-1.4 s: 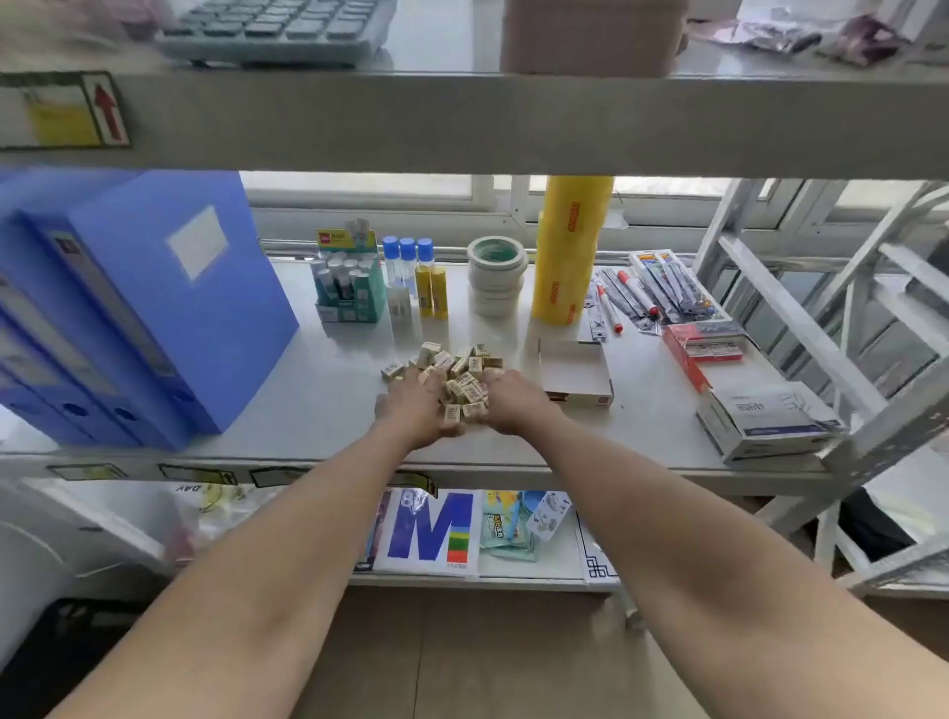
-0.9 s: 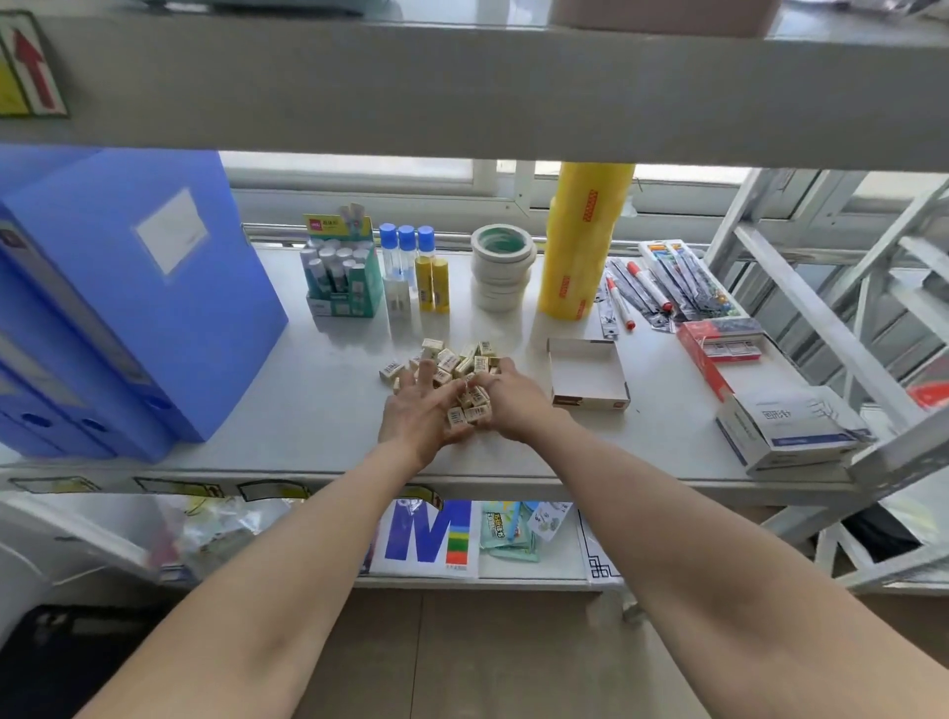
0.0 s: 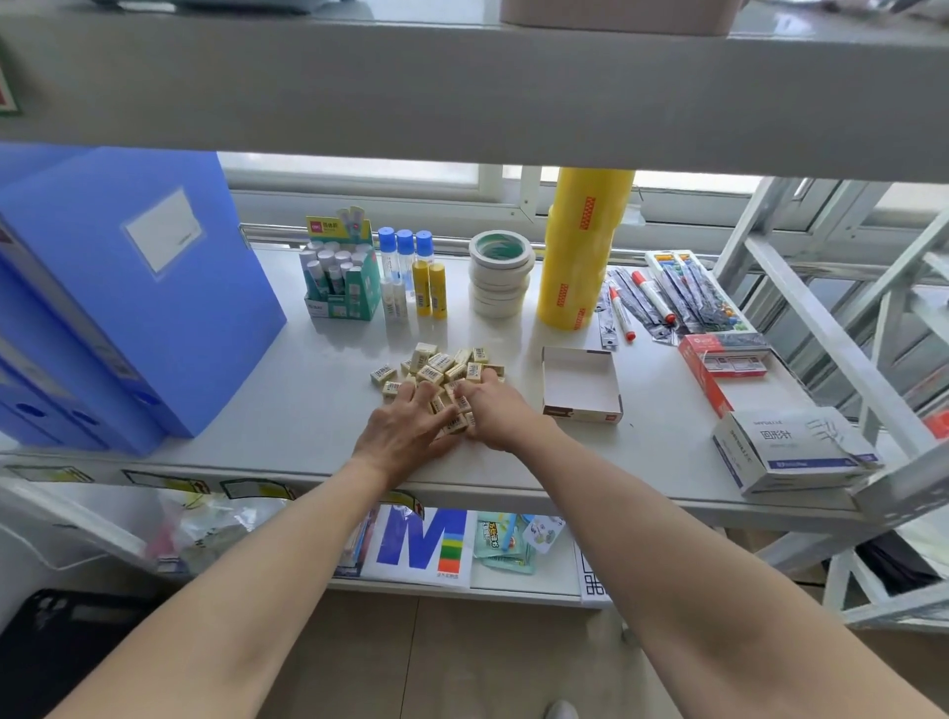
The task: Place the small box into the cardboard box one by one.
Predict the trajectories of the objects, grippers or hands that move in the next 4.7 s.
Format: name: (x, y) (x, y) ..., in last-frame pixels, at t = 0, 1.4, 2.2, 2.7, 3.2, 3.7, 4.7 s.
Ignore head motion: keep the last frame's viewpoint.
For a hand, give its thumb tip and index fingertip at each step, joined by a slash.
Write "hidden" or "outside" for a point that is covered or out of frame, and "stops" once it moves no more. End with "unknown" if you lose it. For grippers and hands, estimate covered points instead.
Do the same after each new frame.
small beige eraser box: hidden hidden (474, 340) (511, 359) (533, 362) (541, 366) (551, 363)
handful of small beige boxes: (449, 406) (416, 375) (436, 365) (466, 375) (490, 390) (502, 396) (524, 391)
left hand: (452, 441)/(446, 410) (408, 338)/(426, 351) (438, 335)/(449, 340) (479, 343)/(489, 342) (510, 368)/(511, 363) (540, 370)/(527, 375) (556, 366)/(551, 373)
right hand: (465, 425)/(457, 387) (426, 366)/(420, 356) (472, 339)/(479, 336) (512, 375)/(511, 356) (541, 363)/(532, 355) (550, 372)/(549, 348) (548, 366)/(553, 358)

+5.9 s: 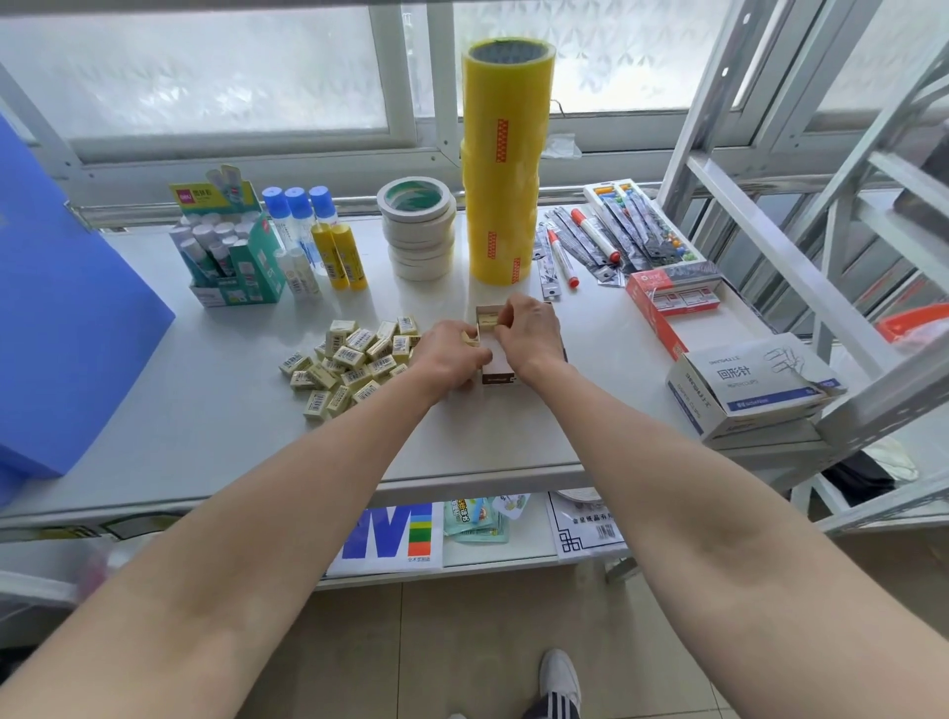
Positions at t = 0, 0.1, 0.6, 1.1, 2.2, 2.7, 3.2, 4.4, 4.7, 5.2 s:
small beige eraser box: hidden hidden hidden (457, 324) (478, 322) (529, 317) (515, 320) hidden hidden hidden
small beige eraser box: hidden hidden hidden hidden hidden hidden hidden hidden (428, 335) (462, 320)
handful of small beige boxes: hidden hidden (442, 347) (440, 354) (439, 358) hidden hidden (444, 347) (426, 360) (428, 365)
left hand: (484, 355)/(477, 332) (483, 355)/(479, 333) (447, 300)/(452, 339) (438, 305)/(454, 337) (472, 330)/(465, 338) (490, 352)/(477, 352) (486, 355)/(483, 345) (433, 292)/(465, 324) (396, 289)/(461, 325) (441, 319)/(456, 348)
right hand: (505, 323)/(499, 325) (504, 324)/(500, 327) (495, 300)/(497, 306) (451, 333)/(459, 318) (480, 334)/(486, 325) (532, 324)/(538, 311) (533, 319)/(529, 305) (501, 297)/(499, 301) (427, 329)/(434, 331) (458, 323)/(465, 317)

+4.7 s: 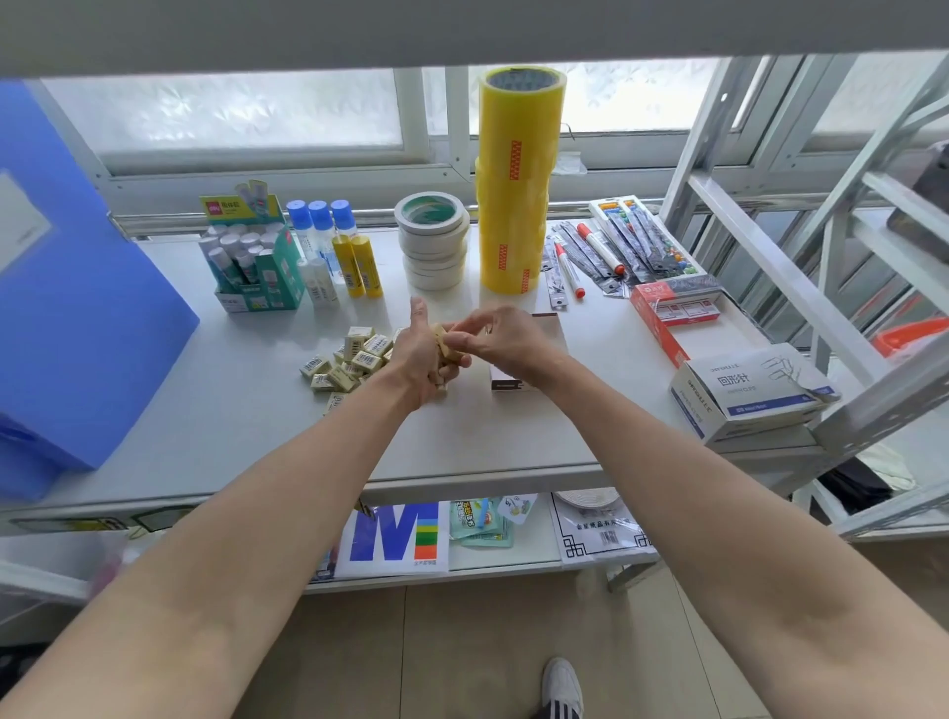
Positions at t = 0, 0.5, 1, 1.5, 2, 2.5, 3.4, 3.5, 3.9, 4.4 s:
small beige eraser box: (443, 341) (476, 327) (483, 334) (504, 336) (544, 324) (540, 326) hidden hidden hidden hidden
left hand: (414, 298)/(474, 332) (456, 326)/(470, 353) (475, 344)/(466, 340) (495, 333)/(489, 339) (495, 352)/(482, 340) (492, 354)/(485, 342) (449, 302)/(479, 332) (445, 304)/(483, 339) (428, 306)/(465, 349) (461, 342)/(466, 350)
right hand: (443, 335)/(449, 337) (473, 330)/(479, 324) (490, 337)/(491, 333) (499, 348)/(508, 333) (560, 326)/(553, 316) (559, 326)/(551, 320) (489, 317)/(486, 327) (474, 319)/(468, 333) (460, 338)/(469, 342) (461, 356)/(471, 338)

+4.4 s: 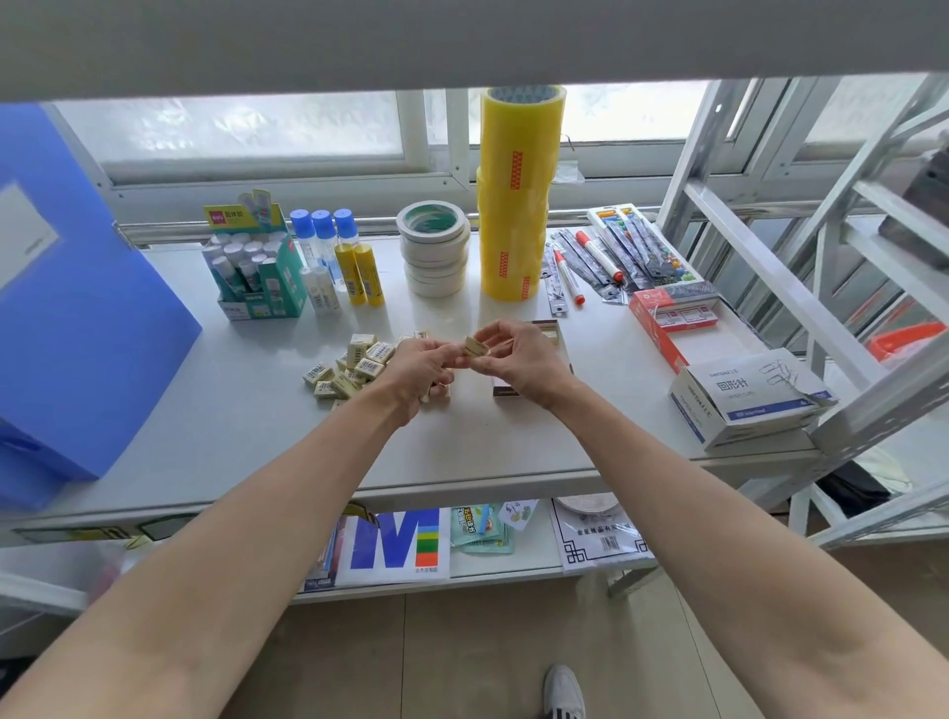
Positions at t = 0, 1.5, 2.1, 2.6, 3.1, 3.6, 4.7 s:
small beige eraser box: (474, 347) (501, 349) stops
small beige eraser box: hidden hidden (441, 361) (481, 341) (522, 343) (527, 347) hidden
handful of small beige boxes: (436, 387) (453, 375) (433, 387) hidden hidden hidden hidden
left hand: (463, 349)/(469, 356) (446, 313)/(472, 345) (413, 307)/(476, 347) (478, 341)/(475, 353) (497, 342)/(496, 352) (498, 371)/(486, 359) (404, 317)/(462, 333)
right hand: (464, 363)/(474, 345) (519, 326)/(519, 327) (441, 358)/(453, 362) (490, 336)/(494, 339) (527, 354)/(521, 335) (541, 353)/(533, 338) (448, 362)/(445, 344)

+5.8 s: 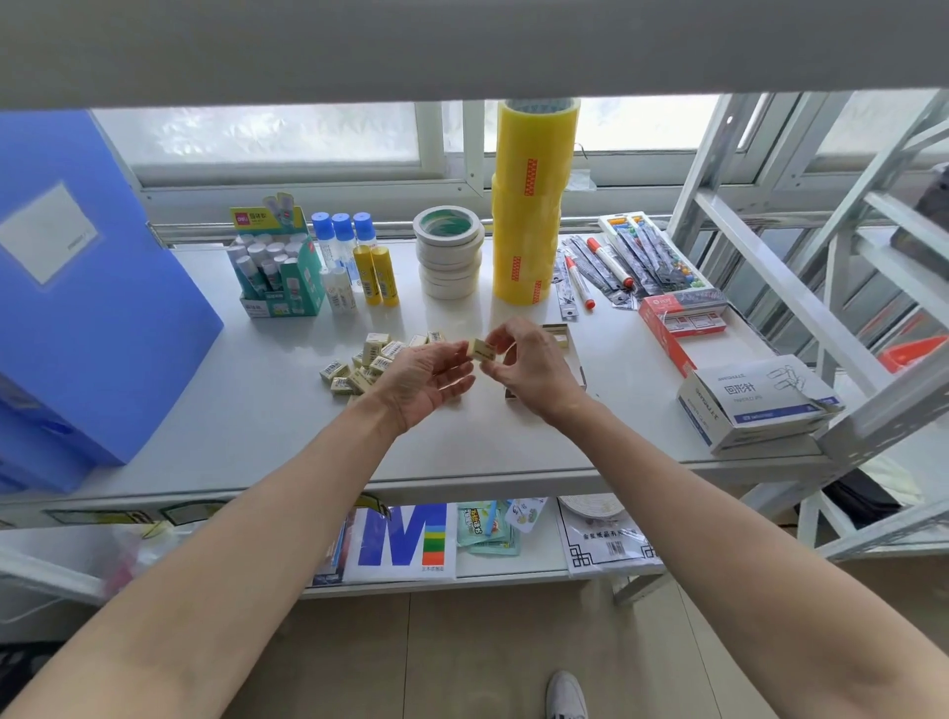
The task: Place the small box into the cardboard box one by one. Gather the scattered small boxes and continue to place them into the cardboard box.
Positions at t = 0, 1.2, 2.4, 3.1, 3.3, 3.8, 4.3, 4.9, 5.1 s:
small beige eraser box: (482, 350) (555, 347) stops
left hand: (466, 347)/(473, 347) (505, 374)/(493, 347) (406, 362)/(384, 347) (404, 404)/(362, 370) (406, 409)/(381, 376) (406, 407)/(391, 385) (385, 355)/(393, 358) (411, 339)/(413, 328) (428, 348)/(428, 324)
right hand: (485, 364)/(490, 348) (566, 348)/(557, 338) (447, 377)/(449, 355) (413, 401)/(434, 367) (414, 403)/(430, 376) (416, 409)/(421, 388) (395, 366)/(401, 361) (427, 357)/(435, 332) (451, 360)/(456, 328)

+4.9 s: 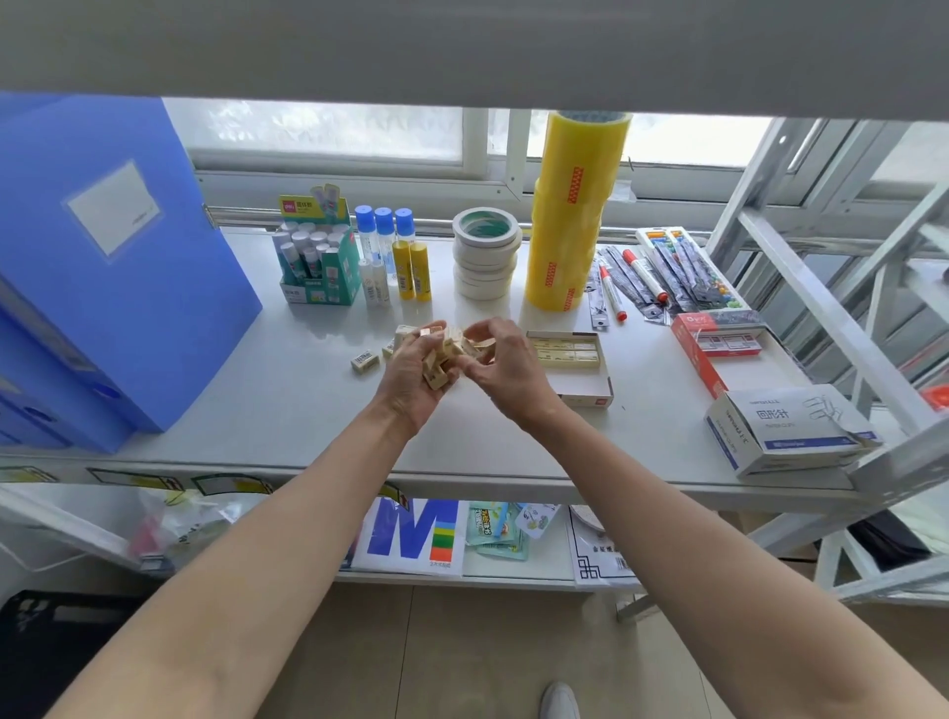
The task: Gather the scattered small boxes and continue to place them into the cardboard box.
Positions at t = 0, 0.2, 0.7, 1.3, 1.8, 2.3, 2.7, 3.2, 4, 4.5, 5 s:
small beige eraser box: (472, 350) (489, 347) (546, 351) (541, 363) (539, 367) (540, 367) hidden hidden hidden hidden hidden
small beige eraser box: hidden hidden hidden (515, 356) (516, 357) (511, 360) (505, 358) (521, 346) (527, 353) (538, 349) (540, 345)
handful of small beige boxes: (436, 363) (444, 367) (471, 377) hidden hidden (500, 391) (492, 366) (491, 372) (498, 380) (506, 371) (510, 370)
left hand: (444, 336)/(446, 325) (459, 346)/(461, 322) (490, 361)/(486, 354) (528, 374)/(527, 362) (521, 377)/(527, 368) (523, 380)/(522, 371) (521, 374)/(510, 356) (512, 362)/(513, 354) (515, 350)/(523, 355) (529, 343)/(528, 347) (535, 338)/(530, 340)
right hand: (458, 355)/(468, 331) (481, 360)/(489, 329) (539, 355)/(544, 348) (544, 377)/(538, 365) (559, 377)/(553, 371) (557, 367)/(551, 361) (512, 347)/(512, 354) (522, 357)/(528, 347) (535, 367)/(539, 350) (527, 364)/(545, 352) (546, 347)/(547, 339)

